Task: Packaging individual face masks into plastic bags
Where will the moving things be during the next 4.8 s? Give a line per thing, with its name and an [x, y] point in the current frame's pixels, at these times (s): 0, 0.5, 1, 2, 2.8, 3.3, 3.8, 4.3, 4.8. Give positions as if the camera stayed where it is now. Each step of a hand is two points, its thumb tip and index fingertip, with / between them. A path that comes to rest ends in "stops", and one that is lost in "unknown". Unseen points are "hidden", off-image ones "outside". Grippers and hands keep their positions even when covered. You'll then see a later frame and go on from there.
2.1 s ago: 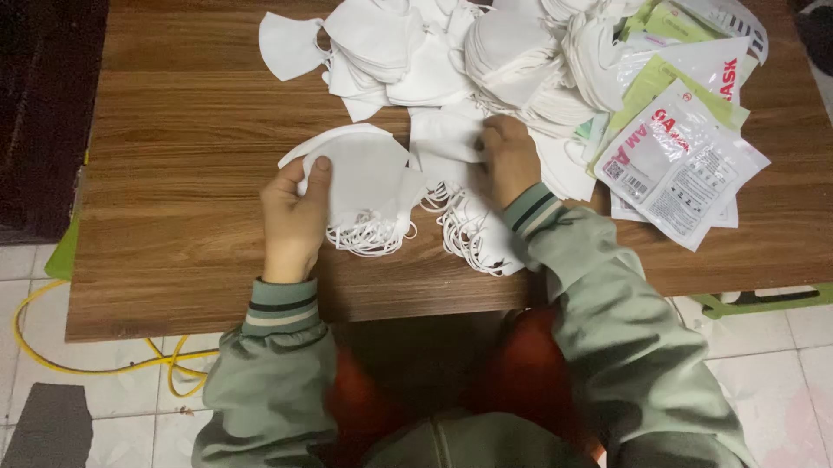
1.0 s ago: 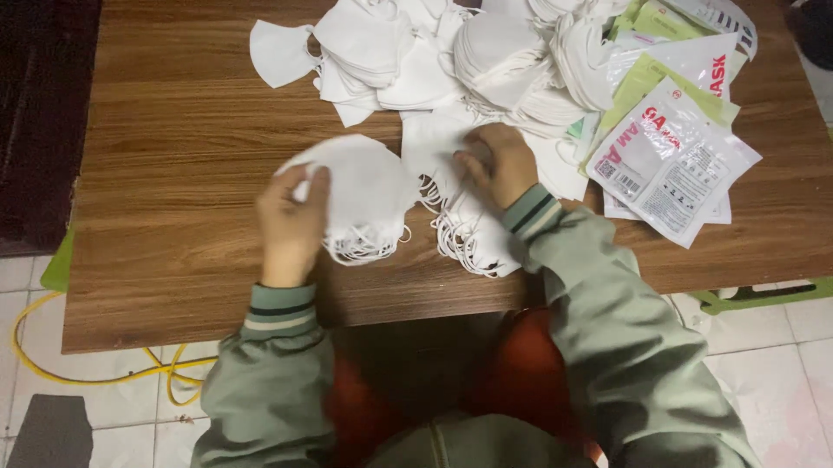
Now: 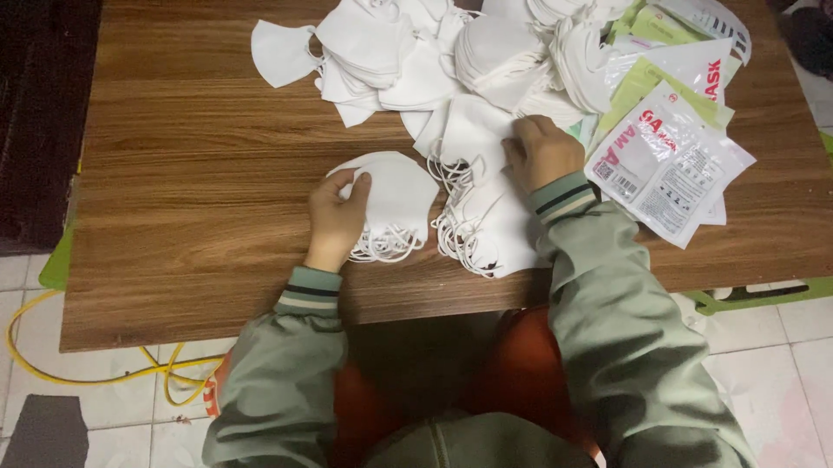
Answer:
single white face mask: [476, 133] [476, 133] [437, 181] [382, 177] hidden hidden hidden hidden hidden
single white face mask: hidden hidden hidden [476, 132] [478, 134] [414, 197] [411, 197] [393, 188] hidden
left hand: [365, 175]/[368, 173] [359, 177]/[357, 170] [353, 168]/[364, 164] [330, 163]/[343, 156] [337, 162]/[349, 158] [367, 171]/[380, 165] [377, 173]/[387, 165] [353, 173]/[356, 153] [342, 168]/[345, 151]
right hand: [510, 146]/[516, 127] [510, 144]/[517, 134] [467, 161]/[472, 147] [501, 145]/[508, 118] [510, 126]/[513, 119] [444, 174]/[446, 168] [428, 185]/[437, 147] [494, 138]/[508, 119] [506, 135]/[505, 127]

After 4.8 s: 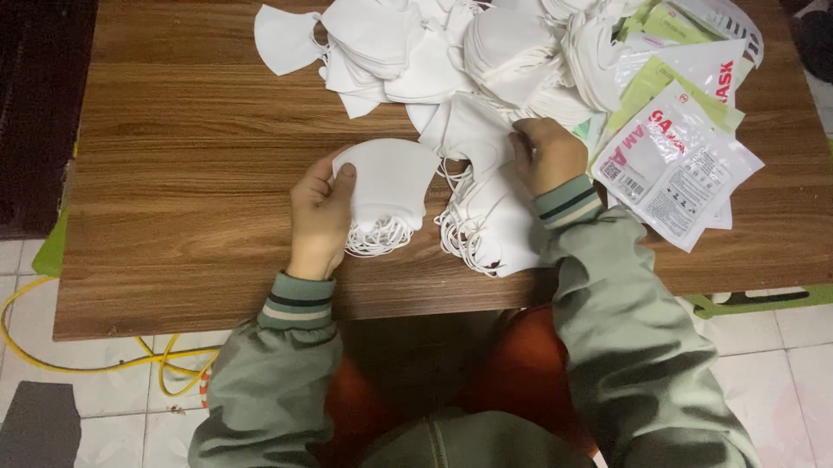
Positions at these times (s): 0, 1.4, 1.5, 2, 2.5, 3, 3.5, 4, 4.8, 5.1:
bunch of white face masks: [384, 186] [368, 179] [368, 178] [373, 183] [392, 207] [396, 208] [402, 208] [353, 171] [240, 136] [212, 136]
stack of white face masks: hidden [399, 216] [399, 216] [399, 216] [399, 216] [399, 216] [399, 216] [399, 216] [399, 216] [338, 215]
single white face mask: [476, 130] [370, 172] hidden hidden hidden hidden hidden hidden hidden hidden
single white face mask: hidden [485, 131] [488, 128] [455, 157] [411, 194] [410, 197] [415, 197] [353, 161] hidden hidden
left hand: [349, 164]/[352, 146] [325, 157]/[331, 140] [325, 158]/[330, 140] [338, 160]/[344, 143] [366, 168]/[379, 153] [368, 166]/[388, 153] [390, 190]/[393, 160] [326, 161]/[327, 144] [189, 135]/[198, 131] [149, 138]/[160, 134]
right hand: [515, 135]/[515, 126] [527, 146]/[538, 141] [527, 142]/[541, 144] [498, 153]/[501, 138] [453, 185]/[453, 178] [446, 189]/[448, 178] [447, 190]/[449, 179] [512, 141]/[526, 116] [411, 161]/[415, 136] [371, 226]/[368, 158]

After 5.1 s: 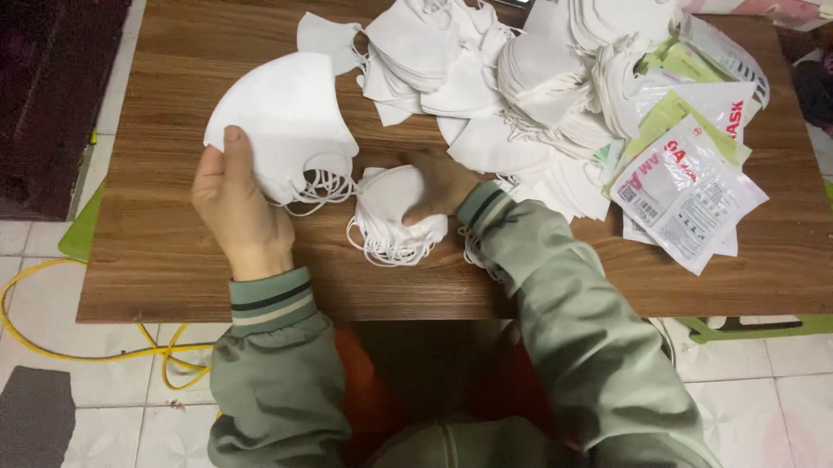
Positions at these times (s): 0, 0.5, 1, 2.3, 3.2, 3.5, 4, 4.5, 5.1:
bunch of white face masks: [286, 127] [300, 128] [354, 148] [430, 201] [398, 174] [403, 179] [443, 208] [394, 172] [383, 164]
stack of white face masks: [394, 211] [442, 150] [459, 136] [497, 128] stops
single white face mask: hidden hidden hidden hidden [483, 139] [475, 171] [454, 199] [397, 165] hidden
left hand: [232, 125]/[239, 121] [247, 126]/[254, 121] [313, 138]/[317, 135] [422, 184]/[424, 184] [382, 158]/[387, 158] [387, 159]/[395, 160] [433, 179]/[438, 181] [370, 155]/[375, 153] [357, 147]/[364, 146]
right hand: [405, 227]/[404, 162] [455, 167]/[464, 118] [485, 145]/[493, 93] [506, 156]/[507, 137] [498, 139]/[512, 121] [501, 155]/[503, 142] [472, 187]/[474, 179] [486, 153]/[502, 102] [515, 131]/[514, 117]

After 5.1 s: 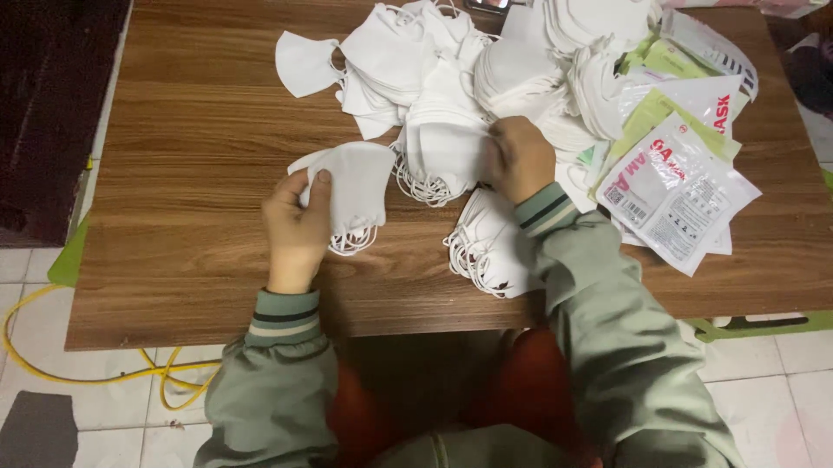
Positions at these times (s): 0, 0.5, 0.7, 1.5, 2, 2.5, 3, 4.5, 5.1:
bunch of white face masks: [351, 186] [388, 212] [399, 214] [368, 196] [363, 195] [381, 210] [384, 229] [404, 209] [416, 220]
single white face mask: [450, 147] [414, 205] [411, 208] [371, 189] hidden hidden hidden hidden hidden
single white face mask: hidden hidden hidden [445, 146] [446, 154] [384, 203] hidden hidden hidden
left hand: [323, 170]/[331, 169] [367, 182]/[378, 184] [376, 186]/[381, 185] [341, 181]/[342, 174] [341, 180]/[343, 175] [353, 189]/[342, 167] [312, 193]/[352, 200] [381, 184]/[395, 174] [395, 194]/[409, 181]
right hand: [491, 142]/[489, 128] [445, 185]/[448, 177] [439, 190]/[442, 181] [472, 174]/[482, 131] [487, 143]/[488, 130] [447, 201]/[427, 170] [406, 237]/[400, 216] [456, 224]/[446, 198] [463, 218]/[465, 169]

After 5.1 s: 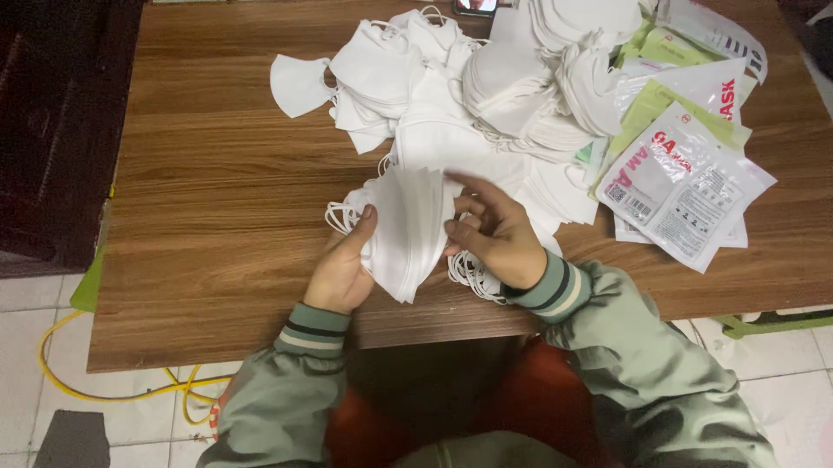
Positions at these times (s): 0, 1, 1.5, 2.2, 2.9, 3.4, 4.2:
right hand: [446, 227]/[445, 178] [449, 220]/[438, 199] [448, 232]/[442, 197] [455, 229]/[446, 199] [442, 237]/[436, 204] [444, 231]/[437, 201] [451, 229]/[444, 197]

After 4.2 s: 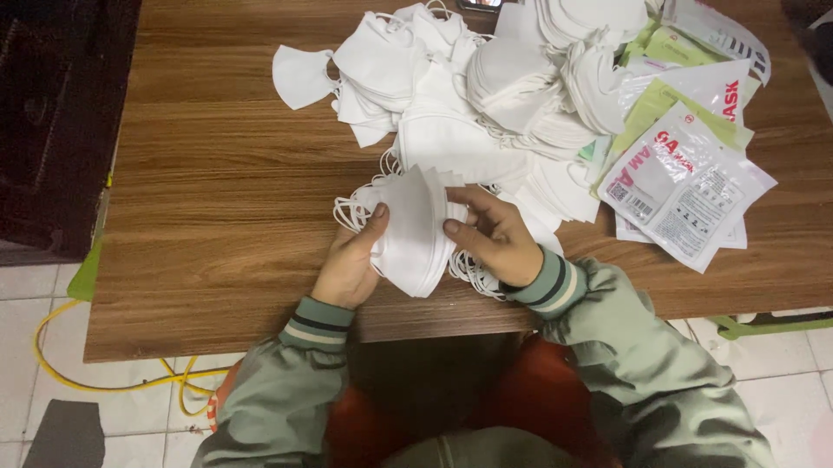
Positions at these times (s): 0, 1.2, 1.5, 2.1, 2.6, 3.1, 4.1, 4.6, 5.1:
bunch of white face masks: [410, 229] [392, 232] [310, 189] [285, 173] [312, 178] [328, 183] [303, 168] [199, 172] [307, 203]
white and pink plastic mask bag: [686, 185] [686, 185] [686, 185] [686, 185] [686, 185] [686, 185] [693, 170] [443, 210] [293, 303]
left hand: [386, 203]/[391, 184] [386, 273]/[368, 193] [324, 194]/[290, 184] [285, 178]/[274, 175] [314, 181]/[299, 176] [336, 187]/[311, 180] [308, 188]/[272, 160] [210, 196]/[161, 184] [299, 200]/[269, 189]
right hand: [455, 224]/[448, 191] [410, 247]/[405, 211] [436, 162]/[433, 135] [451, 159]/[458, 133] [480, 169]/[478, 136] [459, 160]/[467, 131] [649, 228]/[650, 214] [430, 224]/[430, 227] [286, 214]/[295, 185]

